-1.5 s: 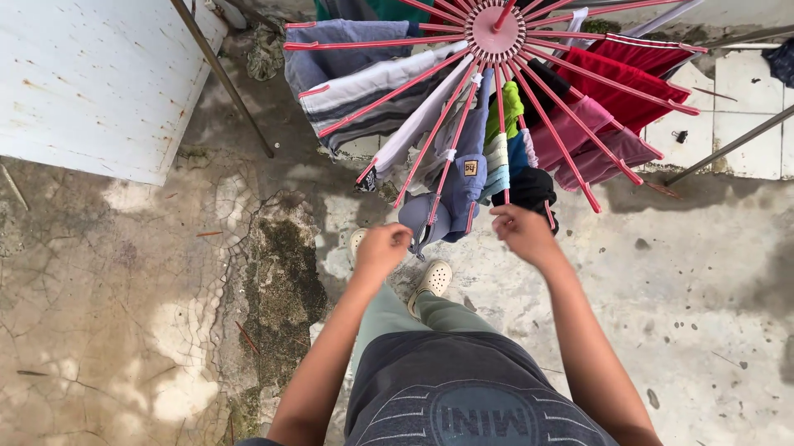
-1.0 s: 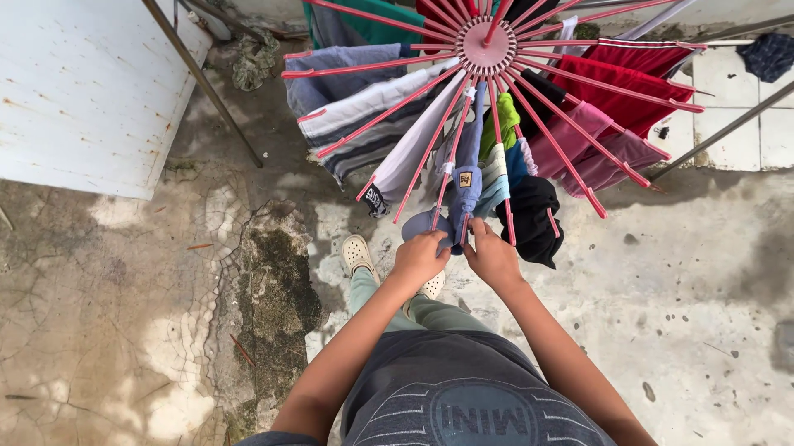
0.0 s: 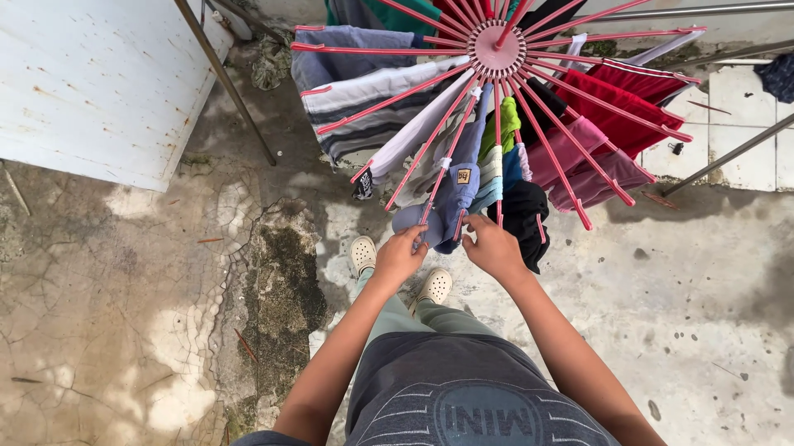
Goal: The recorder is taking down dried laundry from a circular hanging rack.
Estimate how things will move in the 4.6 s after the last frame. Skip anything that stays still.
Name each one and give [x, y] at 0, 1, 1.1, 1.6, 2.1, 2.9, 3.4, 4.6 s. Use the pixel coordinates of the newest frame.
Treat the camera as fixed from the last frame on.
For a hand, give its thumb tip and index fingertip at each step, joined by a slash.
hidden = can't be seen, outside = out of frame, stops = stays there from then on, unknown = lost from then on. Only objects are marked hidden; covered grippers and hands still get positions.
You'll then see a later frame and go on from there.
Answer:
pink circular hanging rack: [498, 48] [500, 53] [494, 52] [495, 57] [505, 64] [498, 58] [501, 42] [501, 42]
small black garment: [524, 218] [524, 218] [524, 218] [453, 228] [455, 232] [461, 232] [470, 222] [483, 195]
left hand: [425, 247]/[427, 227] [399, 230]/[396, 212] [387, 222]/[382, 207] [370, 216]/[367, 200] [367, 210]/[362, 195] [381, 209]/[374, 189] [438, 233]/[441, 219] [491, 93]/[483, 85]
right hand: [466, 239]/[466, 221] [424, 235]/[427, 209] [420, 238]/[422, 211] [438, 232]/[433, 217] [445, 237]/[441, 224] [492, 217]/[490, 201] [476, 269]/[489, 217] [486, 244]/[496, 210]

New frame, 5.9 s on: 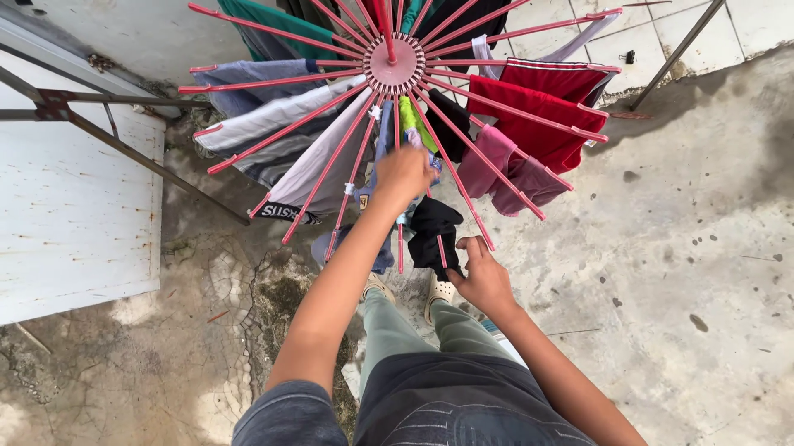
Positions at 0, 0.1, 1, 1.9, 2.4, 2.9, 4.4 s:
small black garment: [435, 235] [433, 239] [426, 232] [436, 221] [441, 225] [442, 219] [489, 251]
left hand: [435, 177]/[422, 170] [438, 211]/[427, 197] [419, 166]/[412, 157] [440, 267]/[436, 258] [427, 239]/[427, 236] [422, 215]/[421, 214] [456, 244]/[469, 228]
right hand: [451, 273]/[462, 247] [450, 275]/[459, 260] [463, 287]/[469, 282] [461, 273]/[458, 260] [465, 224]/[456, 227] [455, 207]/[450, 211] [539, 230]/[522, 206]

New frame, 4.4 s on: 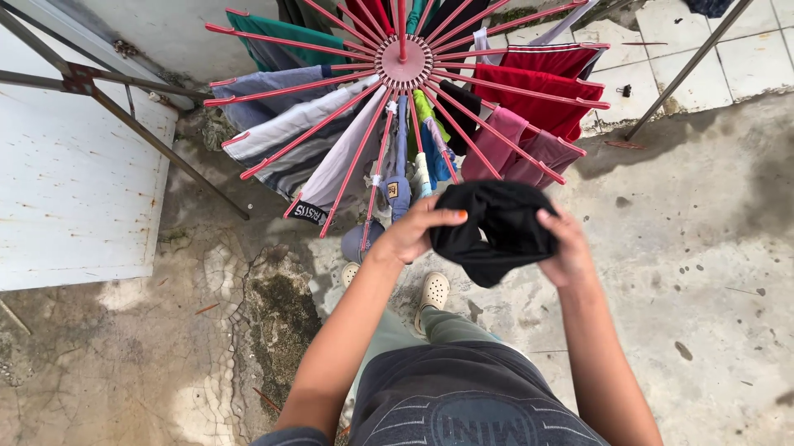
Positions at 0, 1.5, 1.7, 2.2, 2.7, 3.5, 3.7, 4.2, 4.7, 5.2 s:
small black garment: [493, 229] [432, 113] [426, 110] [430, 159] [422, 169] [455, 192] [458, 187] [463, 189] [432, 178] [442, 148]
left hand: [462, 219]/[475, 209] [351, 83]/[334, 63] [364, 89]/[372, 90] [335, 139]/[365, 127] [390, 152]/[411, 138] [406, 154]/[408, 175] [411, 164]/[401, 181] [423, 182]/[431, 180] [407, 178]/[407, 163] [377, 154]/[386, 132]
right hand: [540, 214]/[525, 193] [514, 76]/[525, 62] [493, 86]/[493, 77] [508, 131]/[497, 117] [470, 157]/[452, 153] [455, 192]/[449, 168] [467, 192]/[463, 168] [485, 175]/[467, 158] [488, 139]/[473, 139] [486, 101]/[467, 113]

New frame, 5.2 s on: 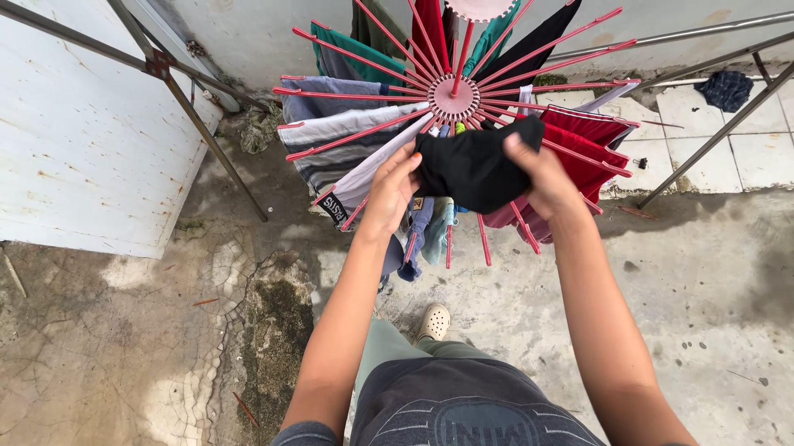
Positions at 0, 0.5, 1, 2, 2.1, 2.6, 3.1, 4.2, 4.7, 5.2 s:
small black garment: [478, 165] [484, 172] [467, 187] [471, 179] [452, 181] [444, 171] [439, 195] [442, 165] [434, 187] [443, 174]
left hand: [418, 160]/[428, 143] [412, 156]/[424, 155] [431, 148]/[437, 157] [421, 167]/[428, 168] [414, 159]/[423, 154] [404, 148]/[426, 145] [409, 184]/[411, 173] [460, 213]/[448, 166] [420, 225]/[420, 207] [375, 199]/[372, 176]
right hand: [526, 130]/[506, 138] [519, 145]/[514, 143] [504, 177]/[496, 167] [527, 137]/[500, 143] [479, 177]/[476, 169] [520, 139]/[486, 157] [468, 191]/[465, 193] [448, 204]/[447, 218] [447, 231]/[457, 203] [508, 174]/[503, 163]

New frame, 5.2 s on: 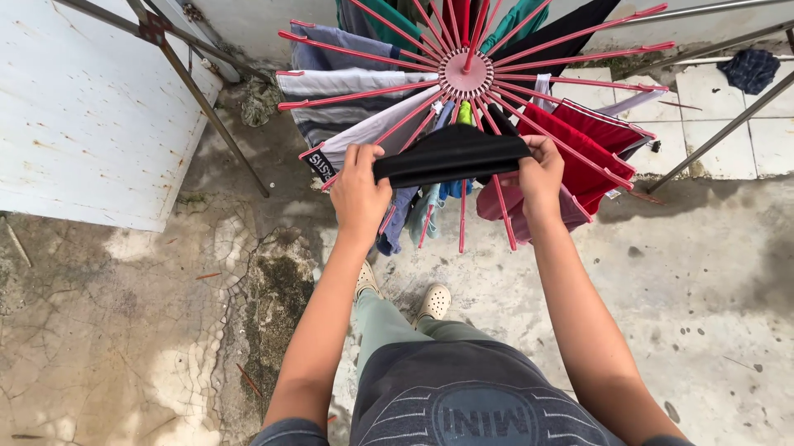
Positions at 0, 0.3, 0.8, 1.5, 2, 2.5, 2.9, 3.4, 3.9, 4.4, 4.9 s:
small black garment: [452, 155] [444, 175] [450, 197] [462, 212] [458, 226] [451, 232] [441, 214] [444, 192] [442, 169] [455, 171] [489, 193]
left hand: [380, 179]/[377, 155] [379, 174]/[389, 169] [375, 183]/[393, 178] [392, 191]/[414, 184] [366, 212]/[418, 176] [394, 253]/[435, 200] [402, 210]/[406, 202] [410, 216]/[424, 192] [408, 162]/[409, 151] [438, 201]/[439, 182] [465, 253]/[465, 249]
right hand: [520, 157]/[515, 145] [522, 168]/[507, 166] [525, 174]/[516, 172] [529, 176]/[502, 175] [529, 201]/[506, 196] [508, 209]/[494, 215] [484, 217]/[483, 218] [468, 212]/[471, 192] [480, 183]/[481, 155] [477, 150]/[480, 125] [518, 110]/[519, 96]

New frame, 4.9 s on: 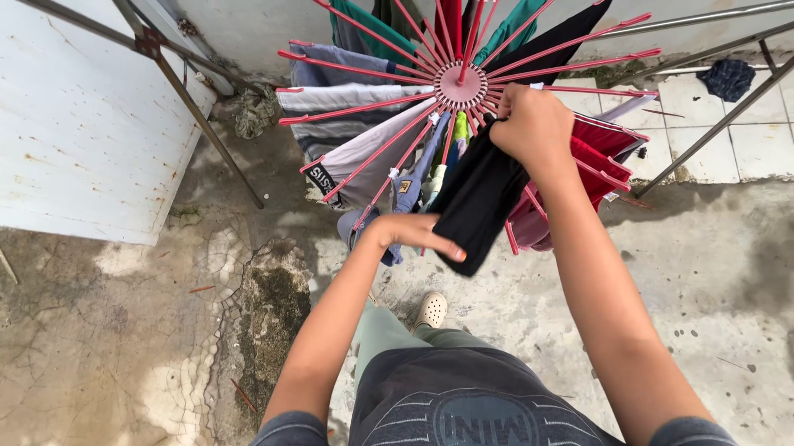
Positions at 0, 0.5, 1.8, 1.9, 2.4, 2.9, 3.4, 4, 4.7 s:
small black garment: [480, 198] [413, 247] [457, 274] [451, 283] [450, 212] [447, 198] [460, 232] stops
left hand: [459, 257]/[459, 254] [409, 217]/[426, 203] [441, 255]/[471, 251] [431, 266]/[461, 256] [433, 239]/[442, 231] [448, 217]/[440, 206] [454, 222]/[454, 224] [456, 239]/[454, 234] [446, 240]/[452, 239]
right hand: [506, 117]/[506, 104] [451, 182]/[440, 184] [484, 257]/[467, 257] [466, 267]/[453, 259] [452, 196]/[449, 185] [463, 204]/[464, 192] [456, 248]/[468, 252] [455, 168]/[466, 170] [455, 137]/[469, 137]

